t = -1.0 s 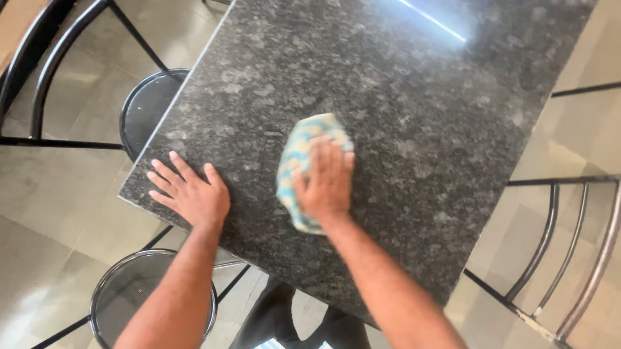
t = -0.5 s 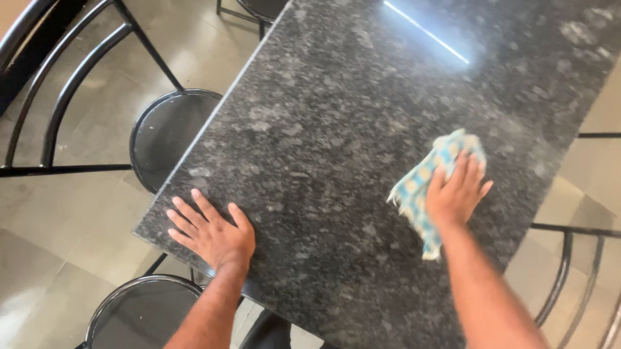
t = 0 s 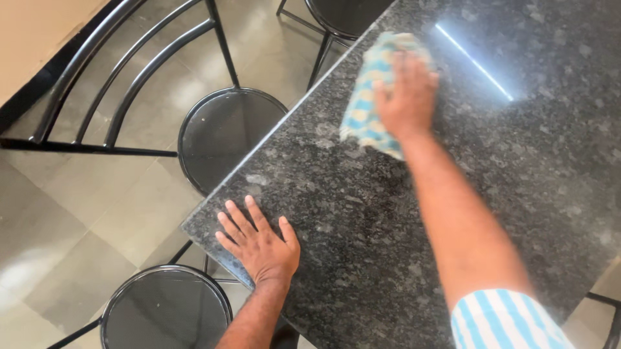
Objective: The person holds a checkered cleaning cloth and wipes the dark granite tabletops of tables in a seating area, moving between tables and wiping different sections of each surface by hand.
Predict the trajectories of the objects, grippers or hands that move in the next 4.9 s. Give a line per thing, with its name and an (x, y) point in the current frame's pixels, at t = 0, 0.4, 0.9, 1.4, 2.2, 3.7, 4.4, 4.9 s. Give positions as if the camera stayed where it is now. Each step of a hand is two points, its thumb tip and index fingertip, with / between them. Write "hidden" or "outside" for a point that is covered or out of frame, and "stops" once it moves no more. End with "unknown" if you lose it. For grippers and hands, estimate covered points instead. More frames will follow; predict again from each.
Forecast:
blue and cream checkered cleaning cloth: (384, 95) (261, 172) (491, 219) outside (545, 209) (451, 181) (417, 146) (444, 40)
left hand: (283, 221)/(246, 199) (283, 221)/(246, 198) (282, 217)/(245, 196) (316, 231)/(298, 203) (450, 240)/(434, 205) (457, 243)/(431, 211) (453, 150)/(449, 111) (484, 62)/(472, 16)
right hand: (377, 84)/(399, 52) (249, 166)/(248, 134) (499, 211)/(528, 199) outside (543, 195)/(581, 180) (481, 183)/(496, 161) (515, 190)/(541, 179) (516, 193)/(542, 181)

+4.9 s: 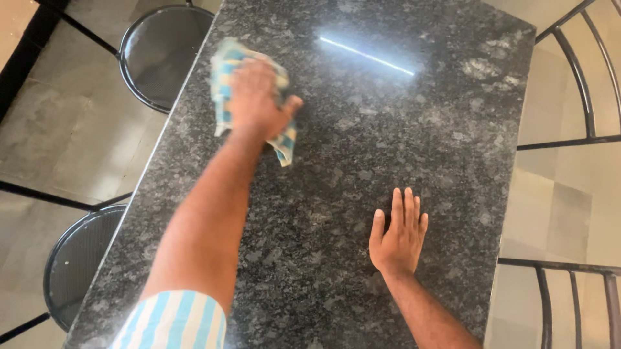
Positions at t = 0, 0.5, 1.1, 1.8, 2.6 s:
blue and cream checkered cleaning cloth: (250, 97) (243, 94) (346, 98) (324, 296) outside
left hand: (296, 102)/(265, 66) (270, 87)/(262, 57) (370, 103)/(371, 75) (346, 312)/(347, 272) (383, 313)/(357, 274)
right hand: (380, 213)/(399, 190) (380, 213)/(399, 190) (383, 215)/(401, 191) (383, 213)/(394, 188) outside

